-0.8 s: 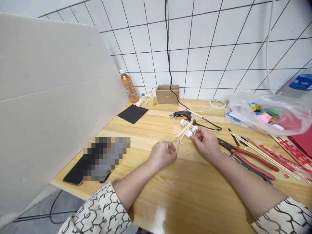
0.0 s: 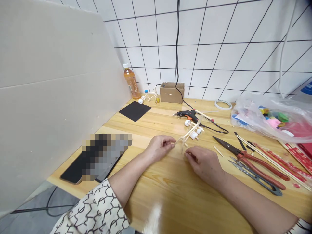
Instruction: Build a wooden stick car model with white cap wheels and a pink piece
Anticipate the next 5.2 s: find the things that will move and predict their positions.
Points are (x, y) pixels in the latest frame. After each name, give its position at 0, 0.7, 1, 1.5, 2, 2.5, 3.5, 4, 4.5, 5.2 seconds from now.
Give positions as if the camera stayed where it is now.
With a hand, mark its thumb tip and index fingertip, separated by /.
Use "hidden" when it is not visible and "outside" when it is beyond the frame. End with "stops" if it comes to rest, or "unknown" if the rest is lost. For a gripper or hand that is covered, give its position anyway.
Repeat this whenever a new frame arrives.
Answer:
left hand: (174, 146)/(176, 144) (182, 153)/(181, 151) (181, 152)/(182, 154) (180, 152)/(182, 154) (180, 152)/(181, 155) (180, 153)/(181, 155) (171, 145)/(173, 146) (170, 145)/(172, 146) (171, 144)/(174, 143) (173, 145)/(176, 146)
right hand: (188, 154)/(188, 158) (199, 137)/(198, 136) (200, 136)/(198, 137) (201, 135)/(199, 136) (201, 135)/(199, 136) (201, 135)/(199, 136) (192, 153)/(192, 156) (189, 156)/(188, 159) (198, 138)/(201, 130) (199, 132)/(198, 132)

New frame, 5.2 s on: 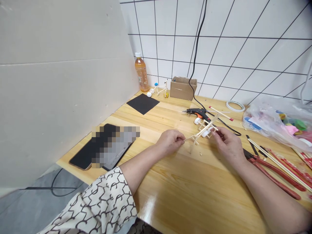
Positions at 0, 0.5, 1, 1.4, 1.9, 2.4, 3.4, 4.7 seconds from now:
left hand: (182, 142)/(185, 143) (182, 142)/(185, 143) (181, 142)/(185, 143) (182, 143)/(185, 143) (182, 143)/(185, 144) (186, 146)/(187, 148) (190, 150)/(189, 153) (195, 141)/(197, 138)
right hand: (212, 132)/(210, 132) (212, 132)/(210, 130) (213, 132)/(210, 129) (214, 132)/(210, 129) (213, 132)/(210, 130) (211, 129)/(207, 128) (210, 128)/(209, 124) (206, 154)/(208, 154)

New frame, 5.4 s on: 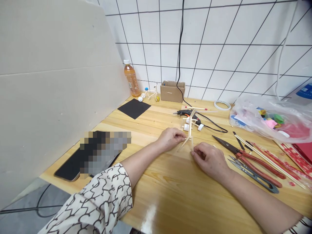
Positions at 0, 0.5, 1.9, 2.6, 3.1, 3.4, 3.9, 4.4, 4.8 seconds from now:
left hand: (185, 139)/(187, 139) (185, 139)/(186, 139) (184, 139)/(186, 139) (189, 139)/(188, 136) (192, 138)/(190, 138) (191, 138)/(191, 138) (189, 137)/(190, 137) (190, 138)/(190, 133) (185, 141)/(184, 139)
right hand: (194, 152)/(196, 156) (194, 153)/(196, 153) (184, 155)/(180, 156) (193, 146)/(192, 147) (192, 145)/(192, 147) (192, 145)/(193, 150) (191, 144)/(192, 149) stops

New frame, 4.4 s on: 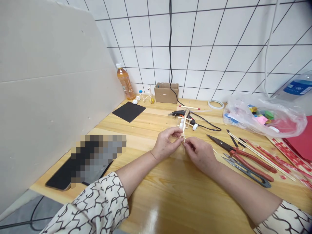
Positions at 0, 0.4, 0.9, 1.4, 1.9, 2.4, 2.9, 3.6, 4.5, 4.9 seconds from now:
left hand: (184, 138)/(183, 134) (179, 142)/(179, 140) (179, 146)/(177, 147) (179, 146)/(177, 148) (176, 140)/(174, 143) (173, 153)/(174, 150) (173, 154)/(173, 151) (171, 153)/(168, 152) (172, 150)/(168, 150) (172, 150)/(168, 150)
right hand: (185, 144)/(185, 148) (186, 145)/(186, 148) (186, 147)/(187, 150) (186, 148)/(187, 151) (194, 141)/(195, 145) (193, 151)/(191, 152) (193, 154)/(191, 157) (209, 151)/(207, 155) (189, 114)/(189, 115) (189, 117)/(190, 118)

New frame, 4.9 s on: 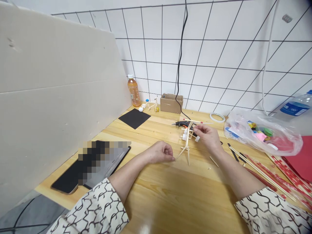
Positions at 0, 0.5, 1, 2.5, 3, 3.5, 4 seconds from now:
left hand: (175, 160)/(172, 160) (176, 160)/(172, 159) (174, 137)/(173, 135) (187, 131)/(188, 130) stops
right hand: (193, 129)/(193, 130) (196, 132)/(196, 133) (196, 132)/(195, 131) (204, 132)/(204, 134) (209, 129)/(211, 131) (189, 133)/(188, 130) (191, 129)/(191, 131)

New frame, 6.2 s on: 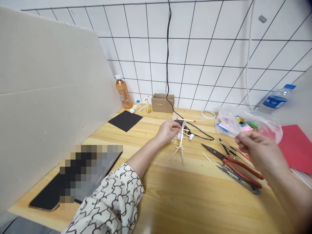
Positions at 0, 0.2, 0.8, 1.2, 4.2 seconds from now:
wooden stick car model with white cap wheels: (182, 136) (182, 137) (182, 137) (183, 137) (193, 139)

